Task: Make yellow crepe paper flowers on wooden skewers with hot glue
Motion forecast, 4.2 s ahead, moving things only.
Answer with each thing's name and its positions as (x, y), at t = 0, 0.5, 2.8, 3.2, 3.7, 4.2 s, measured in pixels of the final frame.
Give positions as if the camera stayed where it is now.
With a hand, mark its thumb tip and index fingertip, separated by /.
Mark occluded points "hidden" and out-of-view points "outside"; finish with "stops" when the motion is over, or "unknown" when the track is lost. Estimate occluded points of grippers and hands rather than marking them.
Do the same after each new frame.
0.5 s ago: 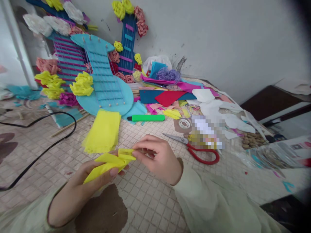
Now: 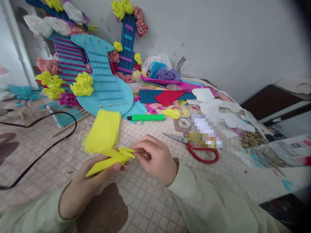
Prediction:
bunch of folded yellow crepe paper pieces: (111, 161) (106, 160) (97, 146) (115, 149) (133, 146) (133, 146)
right hand: (135, 152)/(131, 154) (134, 156)/(127, 156) (146, 140)/(140, 139) (130, 158)/(129, 143) (155, 131)/(153, 130) (138, 182)/(142, 159)

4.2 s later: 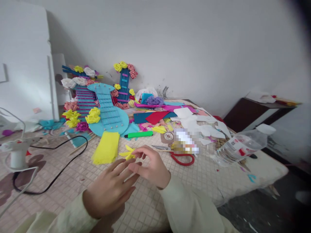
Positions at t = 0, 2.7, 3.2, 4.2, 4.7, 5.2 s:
bunch of folded yellow crepe paper pieces: (127, 153) (127, 153) (131, 155) (121, 161) stops
single yellow crepe paper petal: hidden hidden (133, 148) (123, 152) stops
right hand: (129, 167)/(131, 157) (132, 146)/(130, 146) (135, 146)/(134, 148) (124, 157)/(125, 153) (125, 155)/(123, 150) (126, 156)/(128, 154)

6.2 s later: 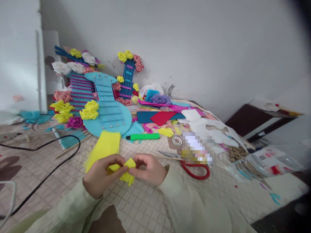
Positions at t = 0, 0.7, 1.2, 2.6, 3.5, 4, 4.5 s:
thin wooden skewer: (170, 159) (170, 159) (170, 159) (131, 162) (127, 163) (127, 164) (131, 166)
left hand: (127, 166)/(126, 167) (127, 168)/(127, 164) (126, 165)/(119, 171) (129, 165)/(131, 165) (128, 164)/(131, 164) (129, 166)/(130, 166) (129, 170)/(131, 167)
right hand: (128, 172)/(129, 169) (128, 172)/(128, 167) (138, 159)/(137, 150) (140, 164)/(127, 163) (139, 165)/(127, 165) (137, 165)/(128, 165) (131, 168)/(131, 162)

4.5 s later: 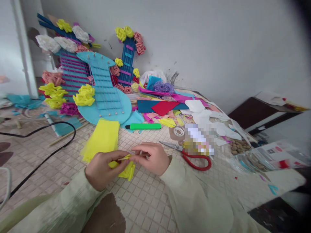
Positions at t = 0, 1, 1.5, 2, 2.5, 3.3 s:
single yellow crepe paper petal: (126, 158) (126, 157) (126, 155) (126, 154) (128, 147) (129, 146)
thin wooden skewer: (129, 157) (130, 156) (131, 155) (132, 155) (136, 152) (137, 153)
left hand: (127, 159)/(130, 157) (128, 158)/(132, 155) (127, 158)/(129, 151) (126, 158)/(128, 148) (124, 149)/(126, 142) (128, 154)/(125, 143)
right hand: (130, 158)/(130, 152) (132, 157)/(127, 151) (133, 157)/(128, 149) (132, 158)/(128, 147) (134, 153)/(133, 144) (133, 155)/(134, 142)

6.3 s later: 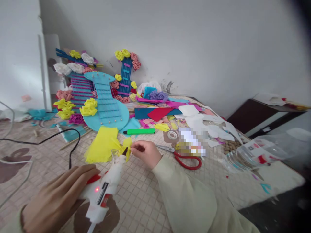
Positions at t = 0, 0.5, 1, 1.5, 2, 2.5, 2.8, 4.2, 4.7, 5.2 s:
white hot glue gun: (105, 188) (108, 186) (109, 185) (109, 185) (108, 185) (104, 184) (104, 184) hidden hidden outside
left hand: (88, 197)/(97, 174) (97, 199)/(101, 179) (98, 197)/(102, 179) (98, 198)/(101, 181) (96, 198)/(100, 181) (93, 196)/(96, 182) (93, 193)/(96, 183) unknown

